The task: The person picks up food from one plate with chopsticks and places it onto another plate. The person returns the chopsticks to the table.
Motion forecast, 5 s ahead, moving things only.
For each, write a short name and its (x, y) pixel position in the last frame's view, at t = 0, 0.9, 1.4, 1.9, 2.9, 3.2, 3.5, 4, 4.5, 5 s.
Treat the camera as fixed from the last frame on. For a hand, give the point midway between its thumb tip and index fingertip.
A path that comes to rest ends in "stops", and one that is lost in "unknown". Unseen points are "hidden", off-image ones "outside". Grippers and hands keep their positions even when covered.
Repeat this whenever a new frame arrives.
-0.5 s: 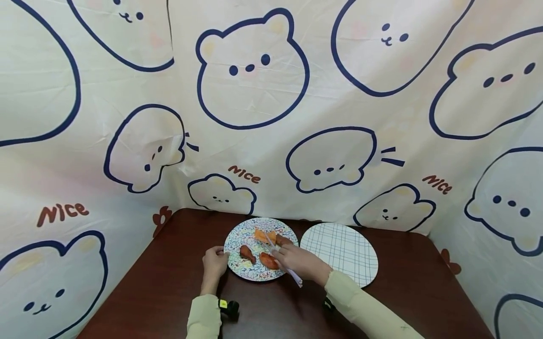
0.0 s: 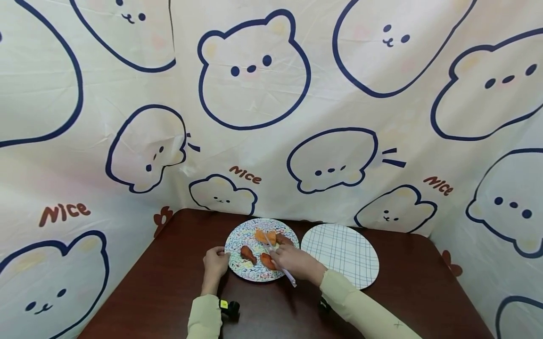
lavender chopsticks: (281, 262) (286, 259) (294, 260) (317, 257) (397, 266) (398, 267) (394, 268) (395, 271) (394, 273) (391, 274)
right hand: (266, 260) (267, 254) (274, 251) (301, 243) (383, 258) (385, 262) (381, 268) (386, 273) (382, 269) (381, 270)

